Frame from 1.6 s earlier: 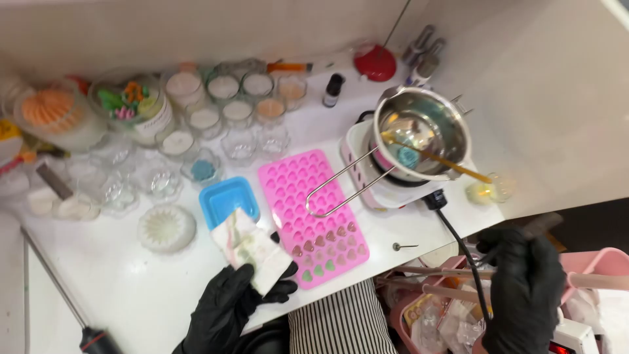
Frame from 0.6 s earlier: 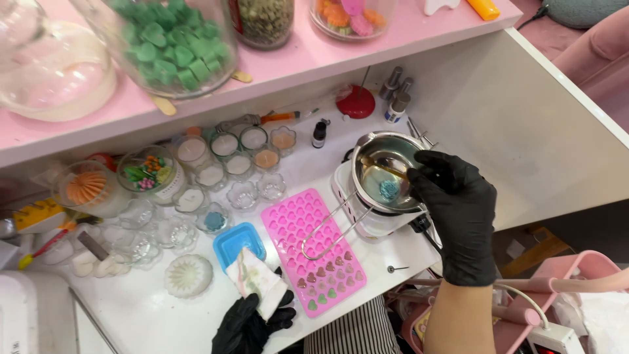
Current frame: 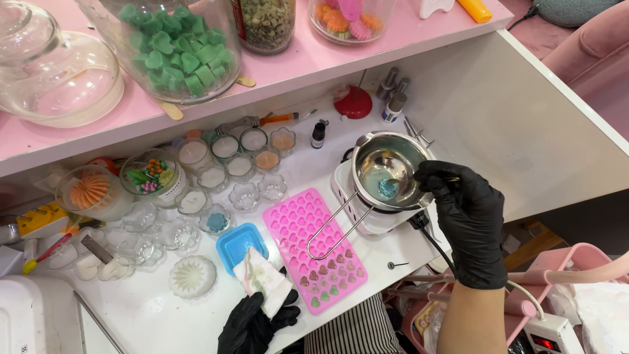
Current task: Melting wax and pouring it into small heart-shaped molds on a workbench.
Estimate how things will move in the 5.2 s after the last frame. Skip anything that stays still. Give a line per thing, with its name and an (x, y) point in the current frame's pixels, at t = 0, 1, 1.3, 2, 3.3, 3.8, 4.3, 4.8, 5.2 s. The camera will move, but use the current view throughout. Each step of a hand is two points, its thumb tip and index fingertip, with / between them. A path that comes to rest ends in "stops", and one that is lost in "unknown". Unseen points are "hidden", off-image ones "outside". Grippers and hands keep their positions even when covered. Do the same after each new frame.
stained white paper tissue: (262, 281) (139, 329) (139, 326) (138, 315) stops
long gold stirring spoon: (411, 177) (403, 187) (395, 179) (400, 182) (400, 173) (401, 177) (415, 177) (448, 177) (444, 184)
left hand: (254, 299)/(279, 286) (140, 345)/(125, 345) unknown
right hand: (433, 178)/(431, 166) (419, 181)/(411, 168) (414, 180)/(408, 165) (422, 172)/(416, 161) (418, 158)/(413, 150) (420, 162)/(417, 158) (435, 159)/(431, 157) (480, 170)/(469, 166) (474, 178)/(465, 172)

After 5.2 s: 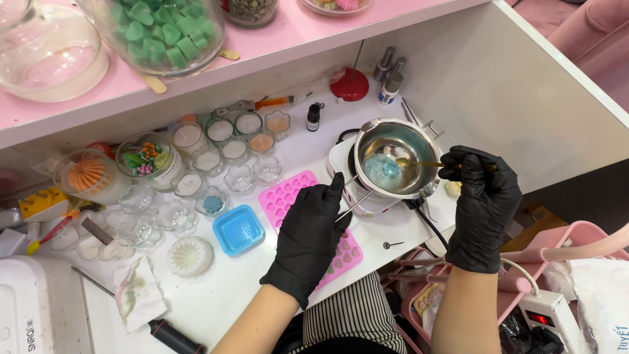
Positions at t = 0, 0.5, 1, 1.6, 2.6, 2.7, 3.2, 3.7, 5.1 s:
long gold stirring spoon: (438, 164) (424, 172) (425, 170) (431, 169) (422, 169) (433, 167) (423, 165) (432, 163) (427, 161)
left hand: (344, 220)/(339, 175) (352, 219)/(342, 176) (350, 220)/(343, 176) (354, 224)/(344, 179) (356, 225)/(347, 181) (355, 224)/(346, 180) (357, 224)/(347, 181) stops
right hand: (469, 157)/(460, 151) (454, 164)/(448, 156) (455, 160)/(451, 151) (449, 153)/(444, 140) (441, 159)/(436, 138) (455, 150)/(450, 135) (451, 152)/(448, 134) (462, 146)/(456, 132) (459, 149)/(457, 124)

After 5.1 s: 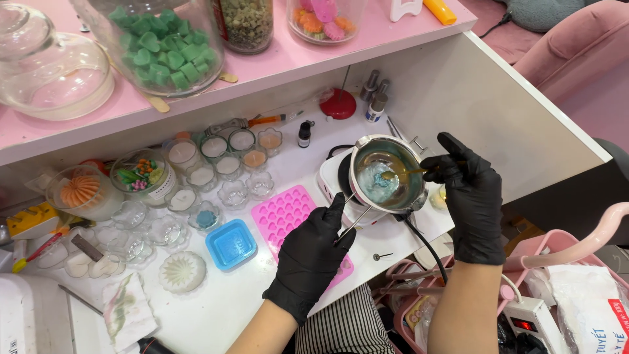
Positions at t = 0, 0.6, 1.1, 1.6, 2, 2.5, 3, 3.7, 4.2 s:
long gold stirring spoon: (415, 171) (418, 192) (419, 179) (417, 189) (403, 179) (394, 178) (405, 182) (400, 170) (418, 179)
steel melting pot with wire handle: (388, 174) (408, 180) (407, 179) (405, 179) (390, 171) stops
left hand: (350, 236)/(342, 195) (364, 240)/(367, 199) (364, 239)/(365, 198) (363, 238)/(363, 198) (352, 230)/(343, 194) (348, 229)/(332, 190) (185, 304)/(179, 289) (148, 319)/(147, 297) (141, 321)/(142, 305)
right hand: (443, 160)/(441, 137) (453, 203)/(447, 177) (450, 183)/(454, 160) (442, 200)/(440, 177) (435, 190)/(424, 160) (425, 178)/(416, 151) (438, 175)/(427, 148) (428, 169)/(423, 139) (449, 203)/(444, 168)

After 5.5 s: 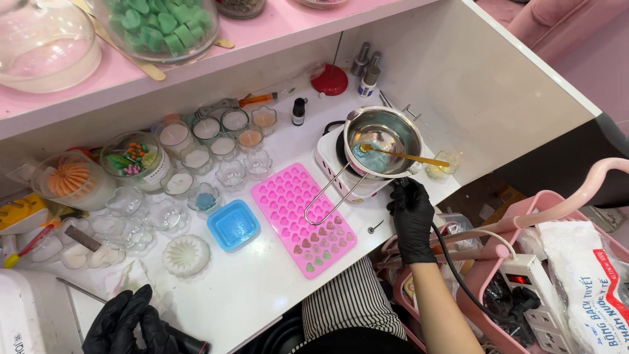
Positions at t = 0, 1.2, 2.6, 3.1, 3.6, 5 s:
long gold stirring spoon: (406, 156) (406, 156) (406, 156) (394, 154) (381, 138) (391, 147)
steel melting pot with wire handle: (383, 143) (383, 143) (370, 140) stops
left hand: (143, 310)/(142, 304) (150, 309)/(149, 291) (333, 194)/(324, 161) (255, 233)/(241, 206) (136, 318)/(124, 308) (137, 311)/(133, 298)
right hand: (397, 193)/(401, 182) (390, 191)/(406, 174) (390, 195)/(403, 174) (430, 151)/(432, 141) (399, 132)/(394, 122) (427, 136)/(420, 132)

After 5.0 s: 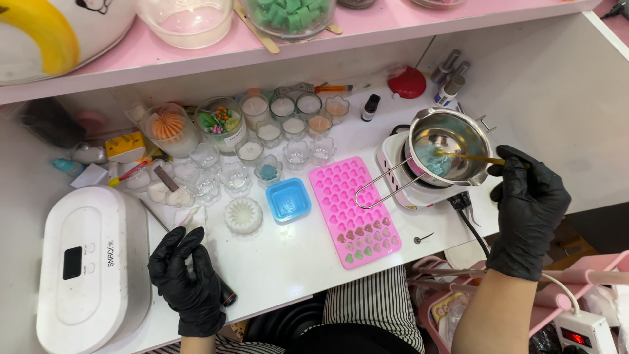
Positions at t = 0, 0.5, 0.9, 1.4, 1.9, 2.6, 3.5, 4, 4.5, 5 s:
long gold stirring spoon: (474, 158) (473, 161) (455, 159) (511, 158) (487, 168) (478, 161) (490, 163) (489, 155) (492, 163) (492, 156)
left hand: (196, 248)/(197, 236) (194, 252)/(193, 237) (189, 252)/(191, 238) (189, 254)/(190, 239) (189, 256)/(189, 241) (189, 256)/(190, 242) (191, 254)/(190, 242) (187, 254)/(190, 241) (188, 254)/(186, 247) (188, 253)/(187, 247)
right hand: (513, 157)/(506, 152) (523, 160)/(509, 153) (489, 161)/(485, 156) (540, 161)/(531, 157) (512, 166)/(501, 163) (501, 165)/(493, 156) (524, 159)/(515, 154) (531, 155)/(515, 149) stops

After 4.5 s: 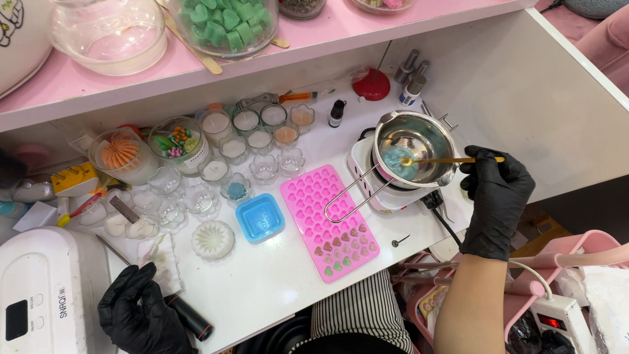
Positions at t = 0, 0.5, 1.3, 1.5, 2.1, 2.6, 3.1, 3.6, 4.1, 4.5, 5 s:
long gold stirring spoon: (451, 160) (450, 154) (449, 167) (451, 161) (454, 160) (437, 159) (443, 169) (456, 163) (462, 159) (454, 167) (465, 159)
right hand: (486, 150)/(475, 147) (486, 148)/(474, 143) (487, 157)/(475, 152) (484, 154)/(474, 151) (485, 157)/(479, 151) (466, 159)/(458, 147) (474, 157)/(459, 155) (492, 156)/(481, 150) (496, 161)/(486, 155) (493, 157)/(478, 155) (497, 161)/(491, 155)

